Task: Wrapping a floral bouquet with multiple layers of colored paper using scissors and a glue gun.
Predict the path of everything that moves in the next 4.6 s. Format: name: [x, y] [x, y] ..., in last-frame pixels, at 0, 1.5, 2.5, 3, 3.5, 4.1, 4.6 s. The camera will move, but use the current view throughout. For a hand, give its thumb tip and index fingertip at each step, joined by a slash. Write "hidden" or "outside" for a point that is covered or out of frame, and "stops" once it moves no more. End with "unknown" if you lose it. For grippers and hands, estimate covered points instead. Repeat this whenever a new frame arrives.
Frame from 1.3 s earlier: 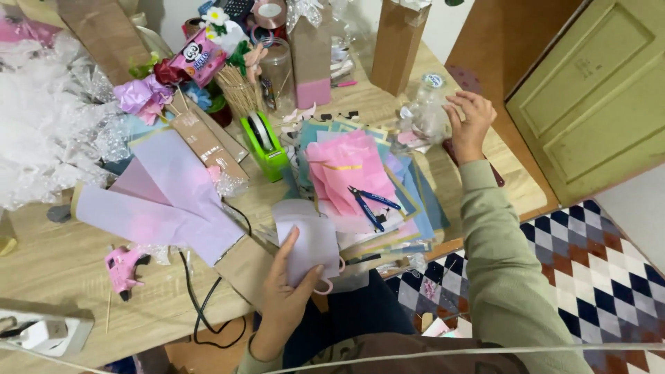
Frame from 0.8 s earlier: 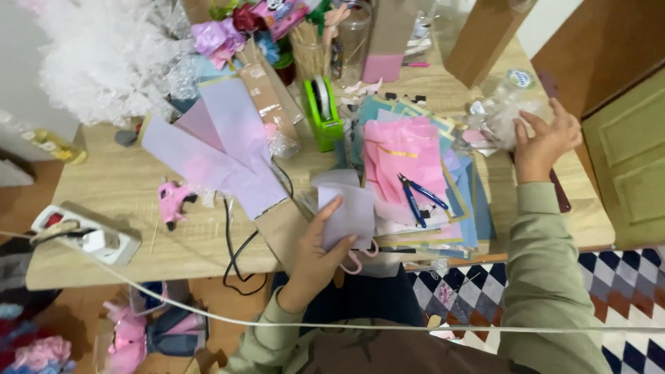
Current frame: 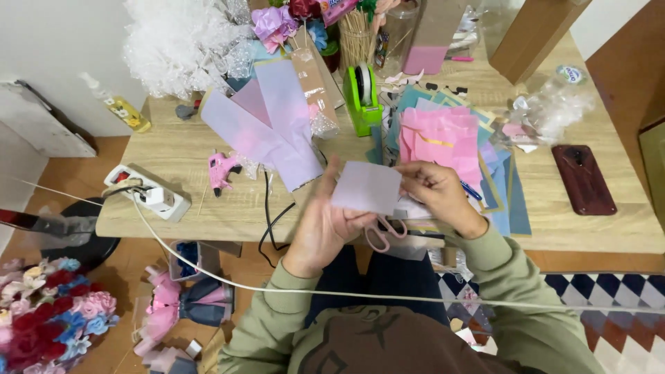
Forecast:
lavender paper sheet with gold border: [367, 189] [400, 228] [398, 236] [420, 213] [415, 228] [405, 223] [403, 225]
left hand: [338, 194]/[342, 158] [387, 218]/[391, 207] [378, 204]/[377, 208] [415, 234]/[404, 215] [413, 237]/[402, 188] [414, 240]/[408, 196] [408, 235]/[406, 193]
right hand: [401, 181]/[396, 168] [414, 219]/[413, 212] [415, 219]/[417, 215] [421, 210]/[421, 210] [420, 214]/[469, 184] [414, 225]/[414, 222] [416, 232]/[416, 228]

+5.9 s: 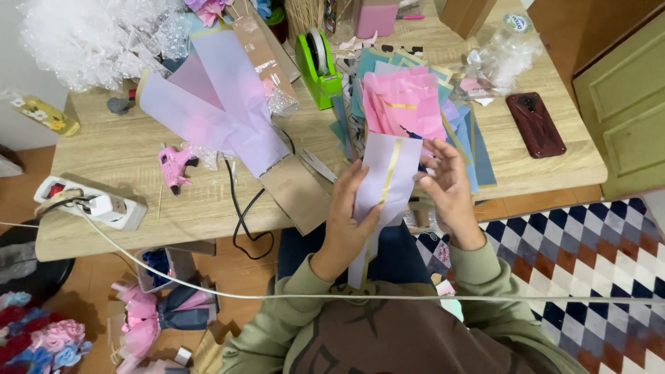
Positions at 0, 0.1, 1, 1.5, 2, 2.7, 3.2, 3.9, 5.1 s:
lavender paper sheet with gold border: [380, 195] [380, 194] [377, 202] [373, 194] [375, 183] [390, 230] [387, 224] [375, 222] [368, 226]
left hand: [380, 204]/[365, 165] [380, 203]/[365, 166] [361, 188]/[361, 190] [339, 178]/[341, 177] [392, 218]/[380, 185] [374, 197]/[375, 193] [378, 194]/[376, 191] [356, 178]/[353, 177] [349, 174]/[346, 174]
right hand: [420, 175]/[438, 139] [395, 196]/[413, 150] [385, 189]/[393, 174] [416, 177]/[457, 176] [382, 186]/[382, 170] [384, 204]/[381, 194] [389, 200]/[390, 193] [394, 179]/[388, 171] [404, 211]/[402, 211]

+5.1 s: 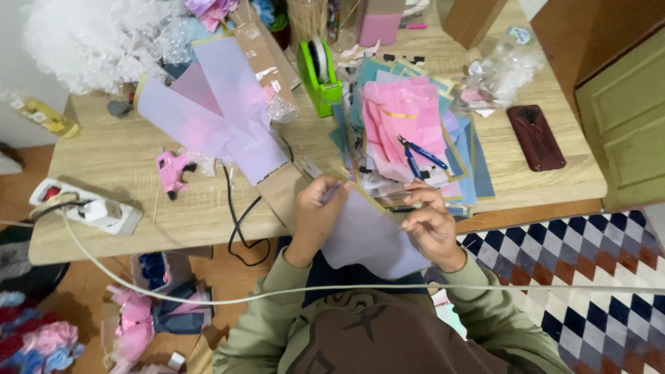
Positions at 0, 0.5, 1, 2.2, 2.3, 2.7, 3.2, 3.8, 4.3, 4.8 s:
lavender paper sheet with gold border: [368, 237] [355, 235] [357, 229] [363, 192] [347, 162] [351, 166] [326, 218] [302, 213] [305, 216] [308, 205]
left hand: [350, 184]/[347, 184] [314, 182]/[312, 194] [312, 180]/[311, 187] [278, 174]/[282, 177] [257, 174]/[265, 175] [268, 201]/[285, 204] [307, 215]/[308, 210] [274, 209]/[281, 205] [278, 213]/[286, 205] [279, 200]/[289, 202]
right hand: [404, 224]/[402, 223] [515, 90]/[518, 86] [515, 66]/[527, 54] [546, 41]/[566, 23] [522, 71]/[510, 66] [378, 175]/[386, 154] [352, 203]/[356, 169] [393, 174]/[401, 132] [392, 156]/[395, 131] [398, 162]/[398, 130]

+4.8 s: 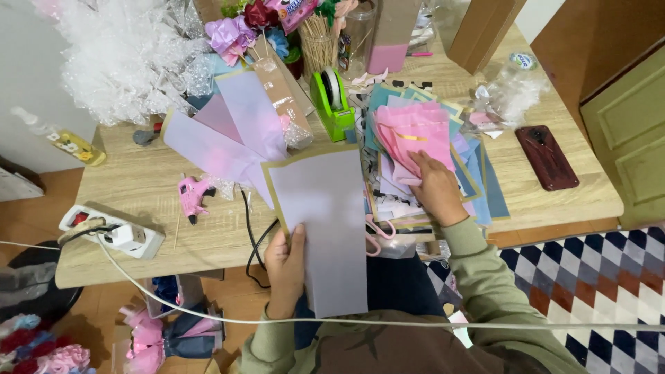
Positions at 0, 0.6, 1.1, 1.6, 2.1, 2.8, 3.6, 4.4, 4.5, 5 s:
lavender paper sheet with gold border: [325, 229] [333, 194] [332, 203] [329, 203] [330, 205] [388, 148] [400, 128] [398, 148] [399, 178] hidden
bunch of pink and teal paper sheets: [412, 135] [417, 130] [414, 128] [411, 128] [413, 128] [443, 118] [439, 124] [438, 106] [413, 128] [399, 142]
left hand: [298, 224]/[307, 226] [298, 199]/[305, 195] [302, 203]/[308, 199] [299, 210]/[306, 209] [301, 210]/[307, 208] [353, 149]/[358, 163] [382, 128]/[385, 135] [380, 143]/[370, 132] [380, 144]/[368, 132] [378, 203]/[371, 170]
right hand: [410, 184]/[409, 153] [398, 172]/[412, 148] [395, 168]/[395, 138] [399, 164]/[395, 138] [394, 162]/[393, 136] [416, 141]/[424, 119] [425, 137]/[424, 145] [432, 150]/[439, 133] [410, 166]/[405, 140] [393, 204]/[383, 168]

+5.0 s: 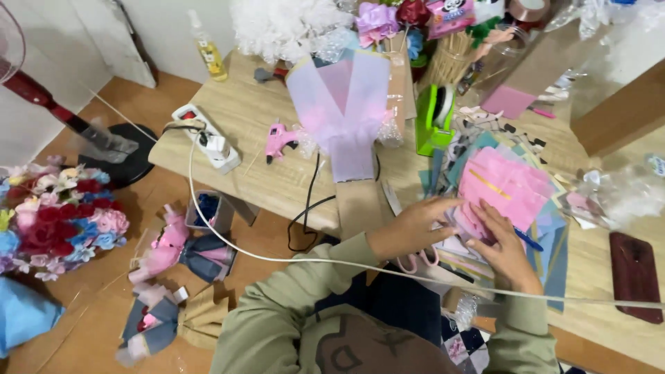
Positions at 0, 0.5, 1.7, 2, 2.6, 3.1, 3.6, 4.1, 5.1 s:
creased lavender paper sheet with gold border: [320, 109] [320, 109] [320, 109] [320, 109] [320, 109] [320, 109] [313, 115] [314, 117] [296, 130]
cardboard bouquet base with pink and lavender paper: [355, 145] [351, 150] [350, 148] [350, 148] [350, 148] [350, 148] [350, 148] [350, 148] [374, 152]
pink-handled scissors: [407, 241] [397, 233] [394, 219] [384, 210] [379, 203] [380, 201] [399, 202] [383, 208] hidden
left hand: [456, 234]/[464, 201] [364, 196]/[326, 158] [345, 170]/[346, 167] [349, 171]/[350, 171] [350, 174]/[352, 172] [349, 173]/[350, 171] [324, 166]/[326, 164] [345, 181]/[318, 151] [332, 187]/[307, 171]
right hand: [464, 243]/[470, 206] [413, 241]/[413, 233] [397, 249]/[418, 240] [385, 239]/[409, 226] [380, 229]/[400, 220] [382, 226]/[401, 217] [397, 227]/[415, 223] [383, 223]/[399, 219] [353, 235]/[367, 199]

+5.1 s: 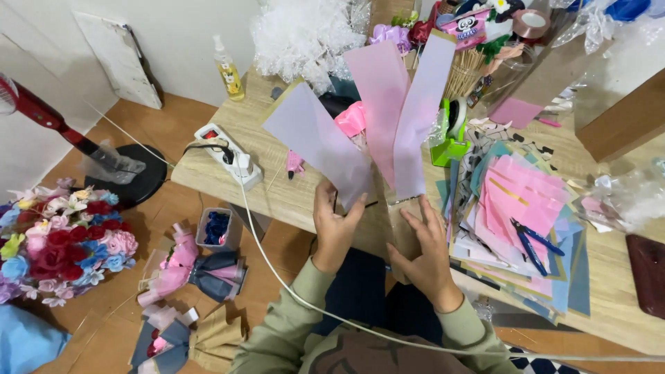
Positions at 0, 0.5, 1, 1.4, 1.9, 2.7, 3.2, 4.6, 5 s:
creased lavender paper sheet with gold border: [320, 143] [316, 159] [307, 187] [294, 180] [294, 179] [280, 191] [294, 203] [400, 199] [445, 222]
cardboard bouquet base with pink and lavender paper: [405, 161] [407, 167] [403, 177] [398, 178] [395, 178] [379, 169] [383, 159] [402, 144] [402, 144]
left hand: [365, 197]/[339, 182] [347, 195]/[321, 189] [363, 188]/[366, 190] [361, 194]/[361, 206] [355, 209]/[353, 217] [336, 211]/[331, 224] [309, 222]/[330, 233] [433, 242]/[372, 179] [438, 233]/[440, 197]
right hand: [387, 244]/[401, 207] [396, 257]/[407, 224] [397, 260]/[406, 229] [395, 260]/[403, 228] [393, 259]/[400, 224] [379, 249]/[386, 216] [382, 235]/[390, 204] [429, 241]/[435, 243] [462, 249]/[481, 223]

